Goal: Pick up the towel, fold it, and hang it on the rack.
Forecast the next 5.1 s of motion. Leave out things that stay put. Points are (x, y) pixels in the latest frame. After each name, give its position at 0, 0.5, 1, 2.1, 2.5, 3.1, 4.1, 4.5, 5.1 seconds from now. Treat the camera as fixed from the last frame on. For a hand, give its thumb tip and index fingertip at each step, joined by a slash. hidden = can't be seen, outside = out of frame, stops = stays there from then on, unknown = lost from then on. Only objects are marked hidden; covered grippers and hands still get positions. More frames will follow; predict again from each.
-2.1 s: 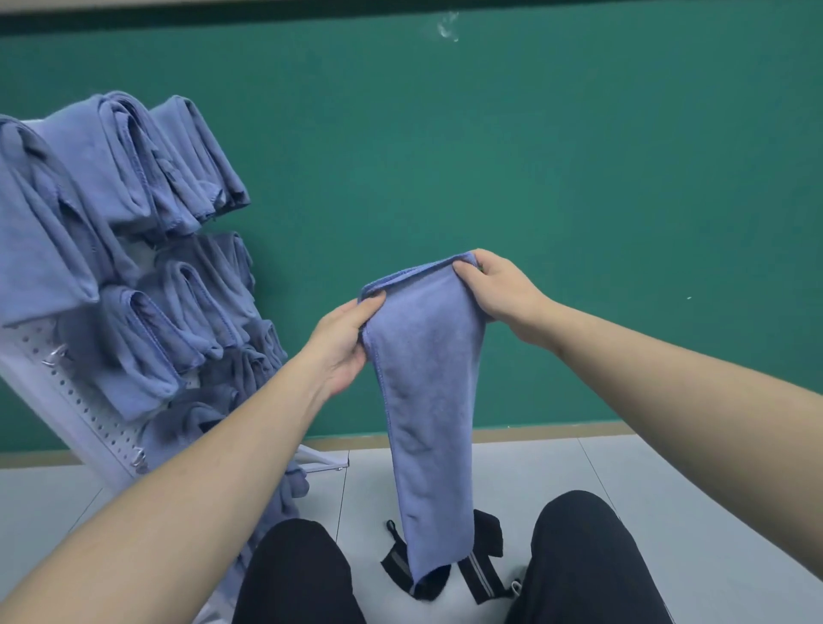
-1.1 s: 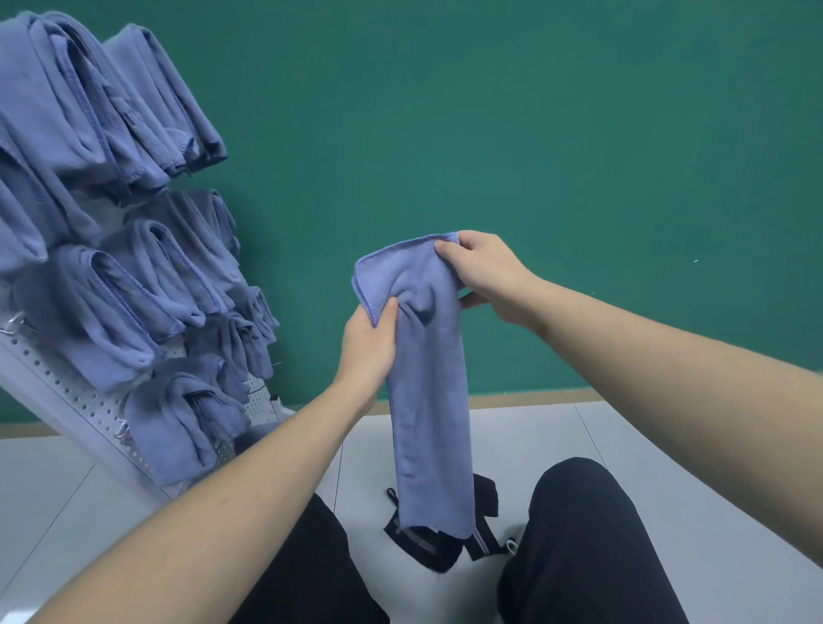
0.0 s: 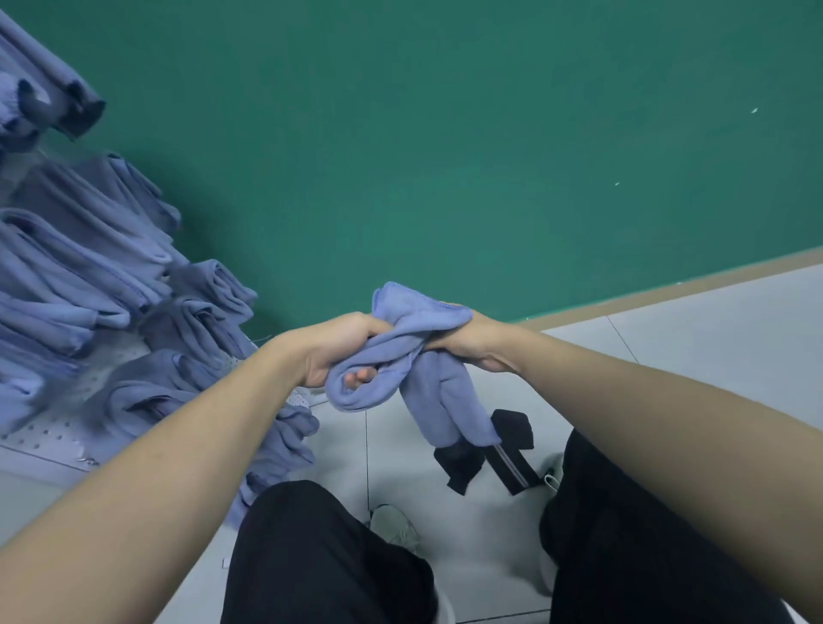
blue towel: (409, 354) (386, 308) (369, 289) (377, 305) (385, 349) (396, 321) (400, 326) (409, 344) (392, 357)
black wristband with gray stripes: (459, 463) (458, 445) (484, 448) (413, 433) (409, 451) (401, 488) (442, 506) (459, 526) (441, 517)
left hand: (390, 349)/(387, 364) (370, 288)/(381, 311) (344, 266)/(355, 278) (361, 288)/(376, 284) (315, 264)/(345, 240) (297, 211)/(340, 210) (309, 259)/(362, 261) (347, 261)/(356, 246) (306, 253)/(322, 254)
right hand: (405, 347)/(396, 337) (427, 413)/(432, 363) (451, 406)/(460, 413) (427, 256)/(423, 244) (411, 193)/(385, 195) (380, 138)/(383, 135) (355, 204)/(348, 214) (405, 201)/(389, 212) (412, 254)/(401, 274)

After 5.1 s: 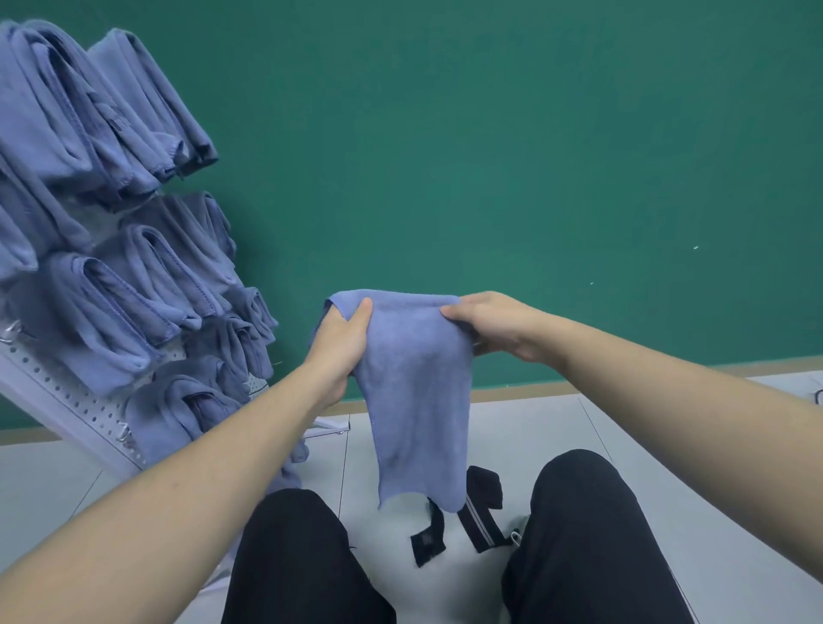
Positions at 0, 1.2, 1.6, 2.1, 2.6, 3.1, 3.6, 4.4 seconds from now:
blue towel: (417, 386) (412, 381) (416, 390) (414, 374) (411, 368) (410, 340) (397, 334) (372, 334)
black wristband with gray stripes: (430, 535) (437, 510) (427, 502) (445, 497) (451, 504) (407, 488) (439, 467) (439, 457)
left hand: (365, 298)/(375, 300) (379, 309)/(353, 306) (398, 347)/(402, 328) (386, 320)/(371, 335) (387, 299)/(371, 309) (418, 292)/(421, 289) (382, 295)/(379, 277) (358, 280)/(360, 270)
right hand: (445, 311)/(433, 324) (450, 318)/(430, 303) (453, 341)/(443, 332) (444, 307)/(449, 306) (407, 310)/(418, 305) (404, 274)/(412, 277) (415, 332)/(429, 308) (438, 395)/(434, 395)

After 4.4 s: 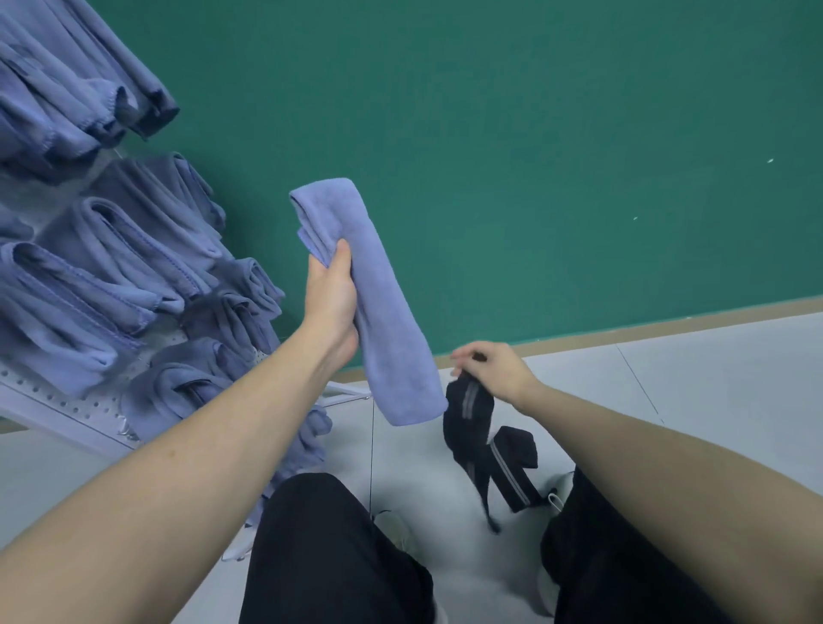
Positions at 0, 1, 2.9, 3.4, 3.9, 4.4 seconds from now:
blue towel: (373, 302) (356, 358) (312, 371) (290, 375) stops
black wristband with gray stripes: (468, 418) (486, 478) stops
left hand: (349, 239)/(350, 226) (313, 331)/(321, 320) (300, 364)/(298, 358) (268, 367)/(256, 366) (271, 373)/(261, 366) (271, 366)/(273, 351)
right hand: (459, 362)/(454, 363) (374, 336)/(368, 336) (324, 355)/(310, 343) (289, 347)/(278, 342) (289, 354)/(279, 350) (283, 379)/(288, 376)

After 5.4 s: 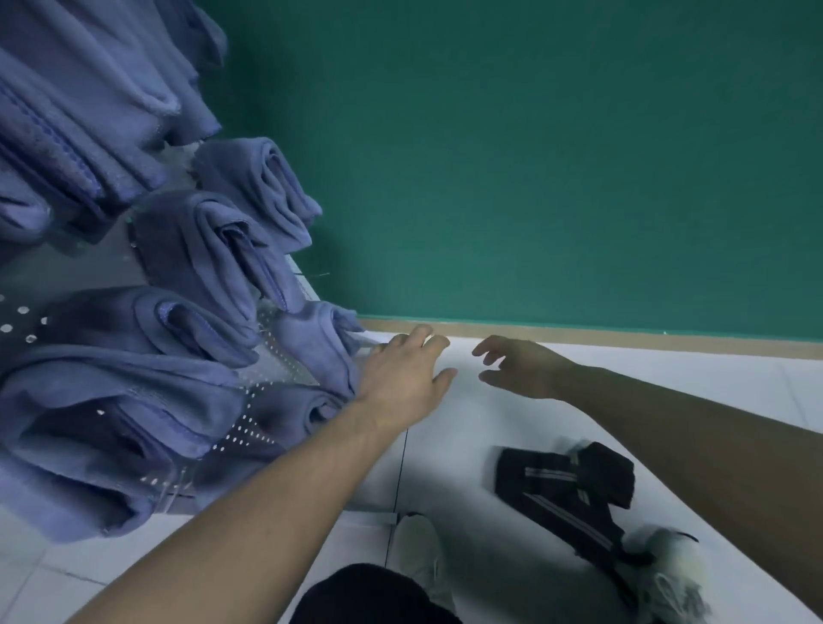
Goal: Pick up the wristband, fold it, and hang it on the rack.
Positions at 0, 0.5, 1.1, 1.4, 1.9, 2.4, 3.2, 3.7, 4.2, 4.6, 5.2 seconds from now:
black wristband with gray stripes: (559, 508) (559, 508) (559, 507) (552, 481) (548, 408) (548, 395) (571, 390) (589, 373) (621, 376) (621, 392) (600, 385)
black wristband with gray stripes: (599, 475) (599, 475) (590, 489) (557, 431) (575, 402) (562, 433) stops
left hand: (453, 363)/(445, 336) (522, 424)/(524, 411) (537, 469)/(538, 441) (558, 440)/(550, 431) (549, 413)/(539, 412) (544, 359)/(541, 372) (480, 296)/(494, 295) (559, 331)/(552, 306) (580, 398)/(621, 401) (591, 377)/(615, 356) (564, 360)/(558, 312)
right hand: (479, 374)/(475, 356) (584, 434)/(572, 424) (573, 451)/(579, 441) (572, 413)/(564, 399) (613, 385)/(596, 371) (598, 380)/(572, 365) (597, 414)/(585, 407) (605, 394)/(597, 378) (666, 340)/(642, 329) (677, 342)/(635, 326) (626, 316)/(624, 283)

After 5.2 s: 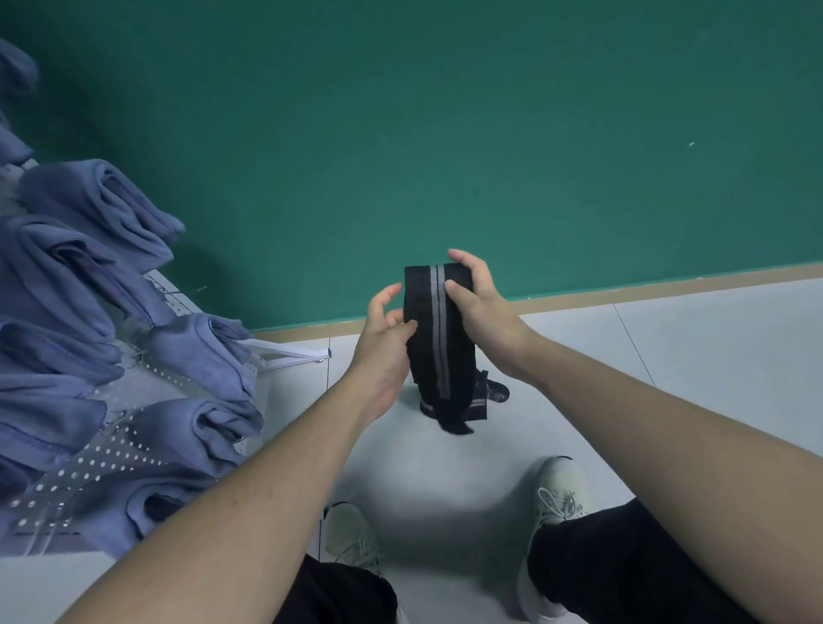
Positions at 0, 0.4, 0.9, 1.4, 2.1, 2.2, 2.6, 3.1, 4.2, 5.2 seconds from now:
black wristband with gray stripes: (440, 337) (442, 321) (379, 330) (301, 296) (219, 286) (227, 288) (228, 288) (215, 288) (207, 280) (210, 309)
left hand: (414, 323)/(404, 286) (440, 331)/(440, 315) (365, 318)/(370, 300) (272, 296)/(256, 285) (240, 276)/(171, 284) (239, 276)/(169, 284) (247, 278)/(180, 277) (213, 293)/(164, 276) (200, 299)/(169, 289) (222, 311)/(203, 321)
right hand: (447, 278)/(444, 253) (468, 280)/(452, 262) (393, 307)/(383, 295) (304, 269)/(295, 266) (232, 260)/(219, 256) (239, 262)/(229, 259) (245, 262)/(239, 261) (233, 260)/(229, 256) (223, 252)/(213, 249) (217, 307)/(225, 300)

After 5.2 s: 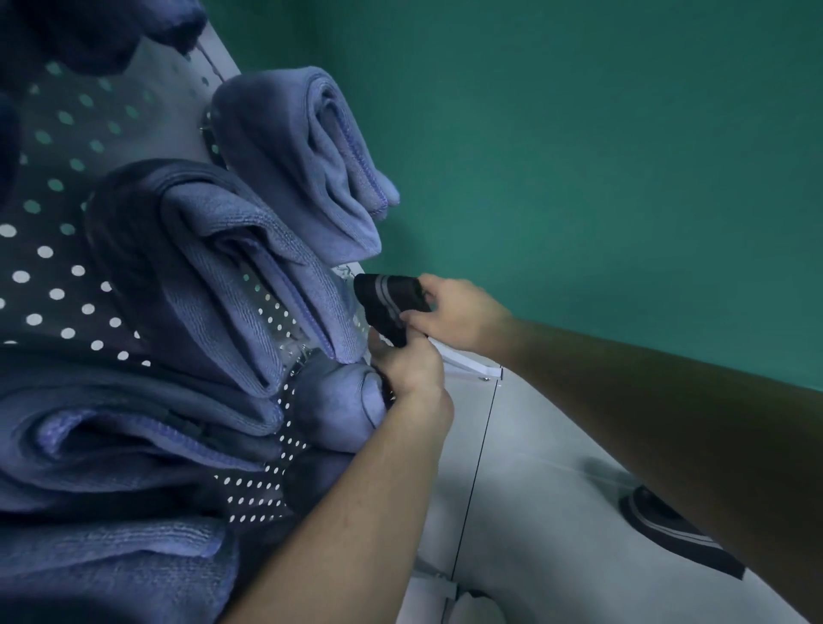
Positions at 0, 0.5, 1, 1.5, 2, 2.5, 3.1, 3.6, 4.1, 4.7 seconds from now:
black wristband with gray stripes: (675, 530) (675, 530) (705, 524) (704, 550) (719, 504) outside outside outside outside outside
left hand: (408, 317)/(381, 319) (517, 357)/(471, 334) (670, 467)/(644, 443) (657, 515)/(653, 498) (682, 462)/(708, 454) outside/(795, 436) outside outside outside (814, 524)/outside
right hand: (406, 314)/(416, 304) (589, 348)/(579, 338) (721, 499)/(714, 482) (717, 521)/(693, 516) (812, 477)/outside outside outside outside outside outside

